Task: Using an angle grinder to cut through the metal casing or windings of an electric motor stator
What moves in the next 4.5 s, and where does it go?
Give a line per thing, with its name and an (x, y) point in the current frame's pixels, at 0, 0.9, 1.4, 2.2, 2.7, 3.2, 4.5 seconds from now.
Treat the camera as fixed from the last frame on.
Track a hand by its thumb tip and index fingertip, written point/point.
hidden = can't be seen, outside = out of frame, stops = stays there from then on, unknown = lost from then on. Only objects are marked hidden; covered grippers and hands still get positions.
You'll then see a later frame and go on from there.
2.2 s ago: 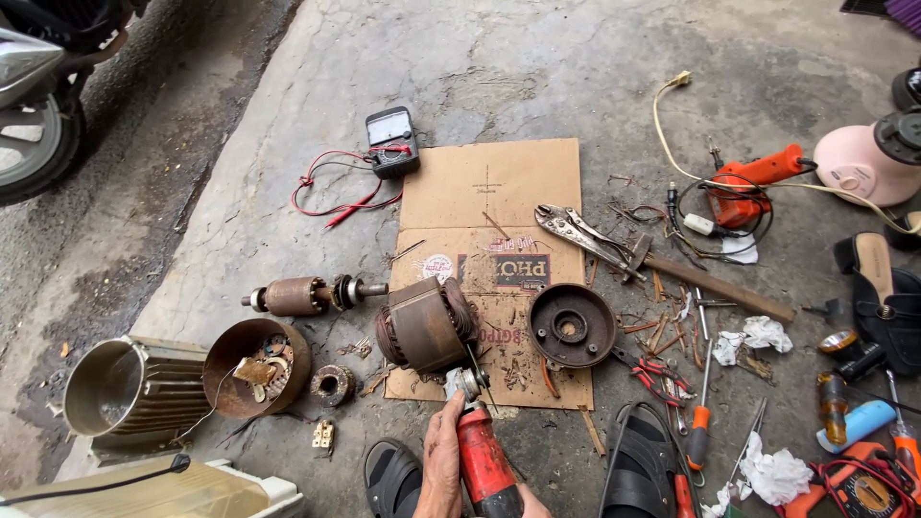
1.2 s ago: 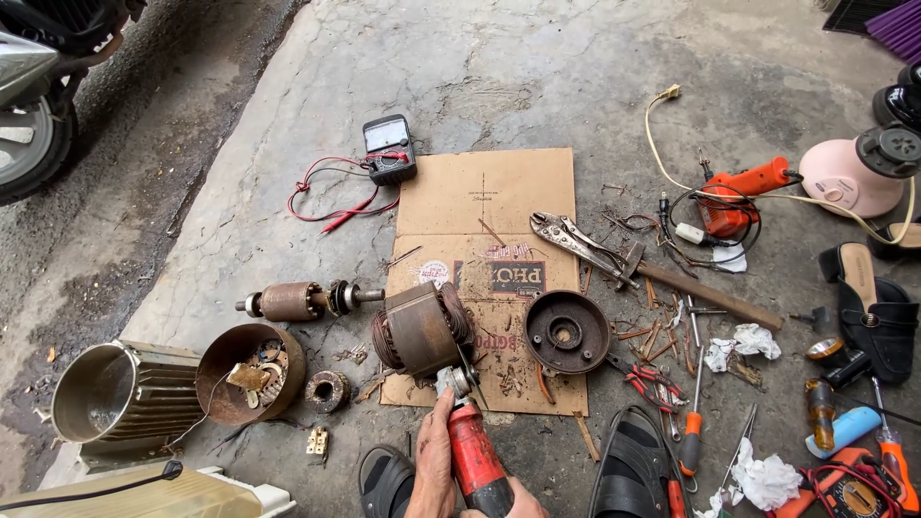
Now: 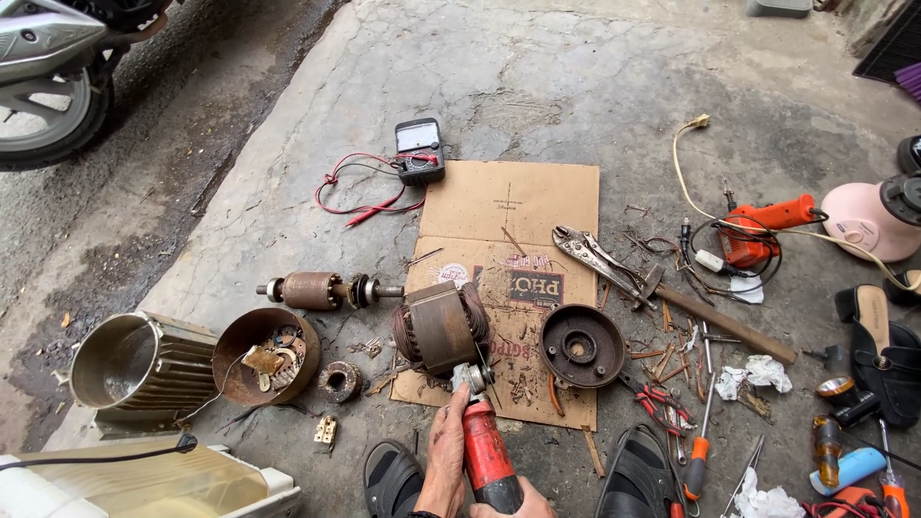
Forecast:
right hand: (477, 512)/(494, 484) (483, 506)/(501, 480) (484, 503)/(502, 480) (484, 503)/(503, 481) (484, 502)/(502, 479) (487, 497)/(506, 473) (489, 494)/(503, 472)

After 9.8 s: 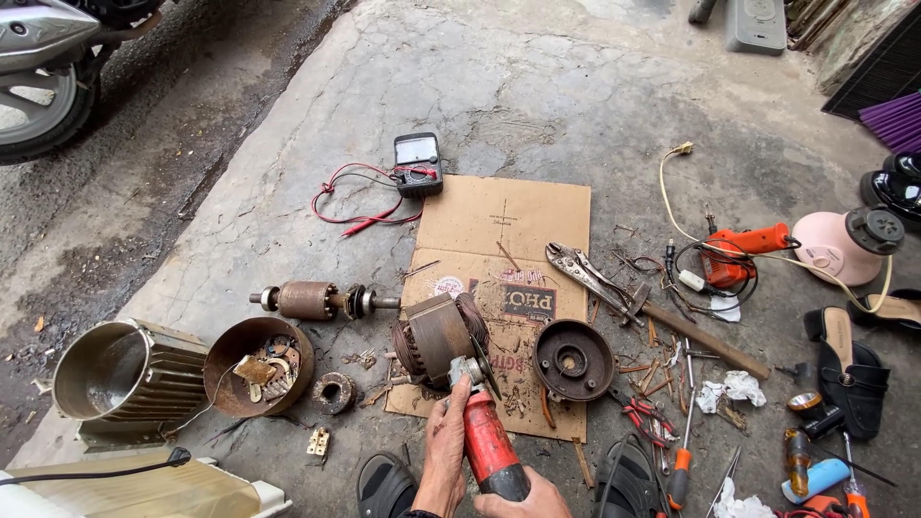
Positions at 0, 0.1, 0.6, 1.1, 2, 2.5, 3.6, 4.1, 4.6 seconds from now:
red angle grinder: (485, 433) (485, 433) (485, 431) (479, 432) (478, 429) (477, 428) (478, 427) (479, 427) (510, 458)
left hand: (465, 382)/(470, 396) (465, 382)/(469, 397) (465, 381)/(472, 396) (460, 381)/(471, 394) (459, 376)/(470, 391) (457, 375)/(469, 389) (458, 372)/(473, 389) (459, 372)/(474, 389) (503, 399)/(511, 415)
right hand: (485, 503)/(496, 485) (484, 503)/(496, 485) (484, 502)/(497, 486) (477, 503)/(495, 491) (475, 502)/(491, 490) (473, 501)/(491, 490) (475, 498)/(491, 491) (476, 497)/(491, 491) outside/(526, 506)

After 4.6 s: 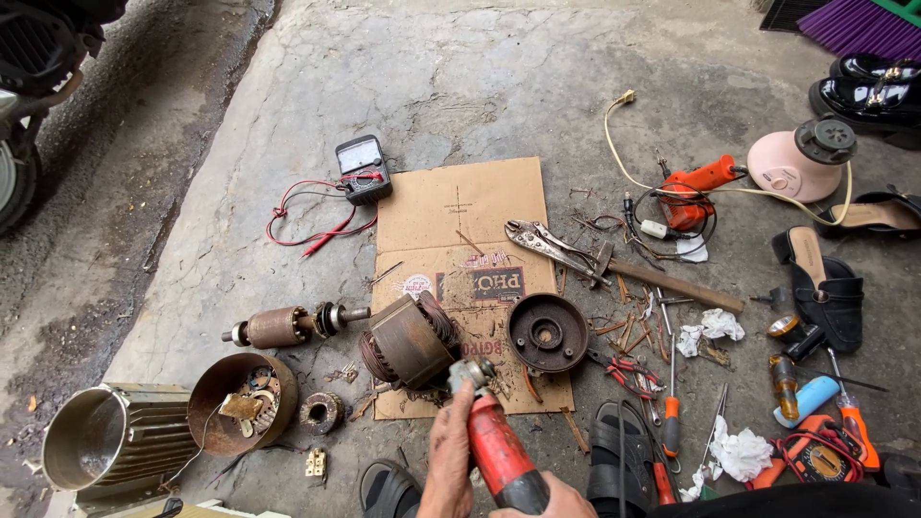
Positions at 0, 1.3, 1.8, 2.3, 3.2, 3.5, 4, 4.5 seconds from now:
left hand: (469, 388)/(486, 400) (465, 394)/(481, 416) (461, 393)/(471, 412) stops
right hand: (496, 517)/(524, 484) outside/(514, 503) (500, 516)/(515, 498) (497, 513)/(512, 497) stops

